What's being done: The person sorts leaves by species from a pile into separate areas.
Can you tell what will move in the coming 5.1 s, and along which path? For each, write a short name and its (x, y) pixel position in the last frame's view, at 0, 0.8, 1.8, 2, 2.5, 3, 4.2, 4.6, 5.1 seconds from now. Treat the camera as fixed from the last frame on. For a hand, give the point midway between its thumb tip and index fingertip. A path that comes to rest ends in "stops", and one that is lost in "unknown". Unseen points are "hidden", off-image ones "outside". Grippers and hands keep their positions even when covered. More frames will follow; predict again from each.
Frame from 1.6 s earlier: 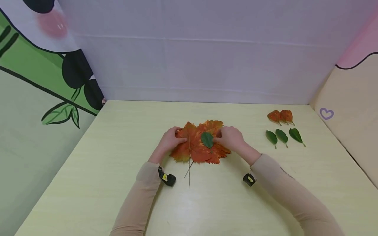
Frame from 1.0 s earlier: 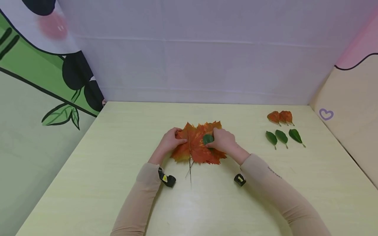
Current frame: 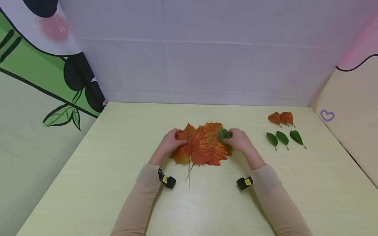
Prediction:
small green leaf: (223, 136) (252, 134) (257, 137) stops
orange maple leaf: (188, 144) (189, 144) (189, 145) (188, 145) (189, 144) (187, 143) (164, 128) (151, 124) (147, 123)
left hand: (180, 136) (180, 136) (180, 135) (179, 135) (181, 134) (177, 130) (149, 118) (138, 114) (132, 115)
right hand: (219, 139) (249, 133) (238, 134) (225, 135) (216, 133) stops

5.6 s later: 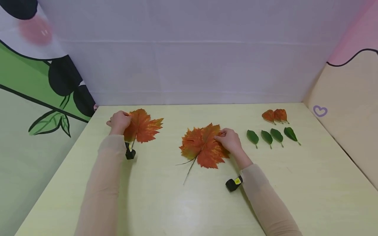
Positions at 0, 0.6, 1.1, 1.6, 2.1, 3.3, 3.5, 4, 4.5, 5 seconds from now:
orange maple leaf: (191, 144) (191, 144) (191, 144) (191, 144) (191, 144) (196, 146) (194, 142) (183, 129) (178, 123) (180, 124)
orange maple leaf: (208, 145) (207, 145) (208, 144) (214, 140) (222, 137) stops
left hand: (125, 117) (132, 118) (167, 131) (184, 136) (192, 140) (183, 140) (180, 135) (167, 120) (160, 115) (159, 120)
right hand: (211, 136) (210, 135) (209, 132) (216, 128) (225, 125) stops

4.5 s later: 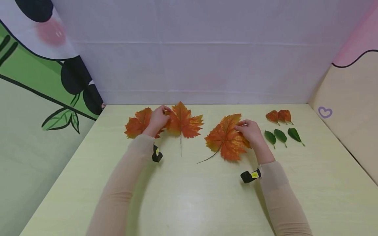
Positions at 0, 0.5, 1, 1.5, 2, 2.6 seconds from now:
orange maple leaf: (227, 138) (228, 137) (232, 127) (226, 122) stops
right hand: (231, 126) (231, 125) (233, 115) (228, 110) (228, 113) unknown

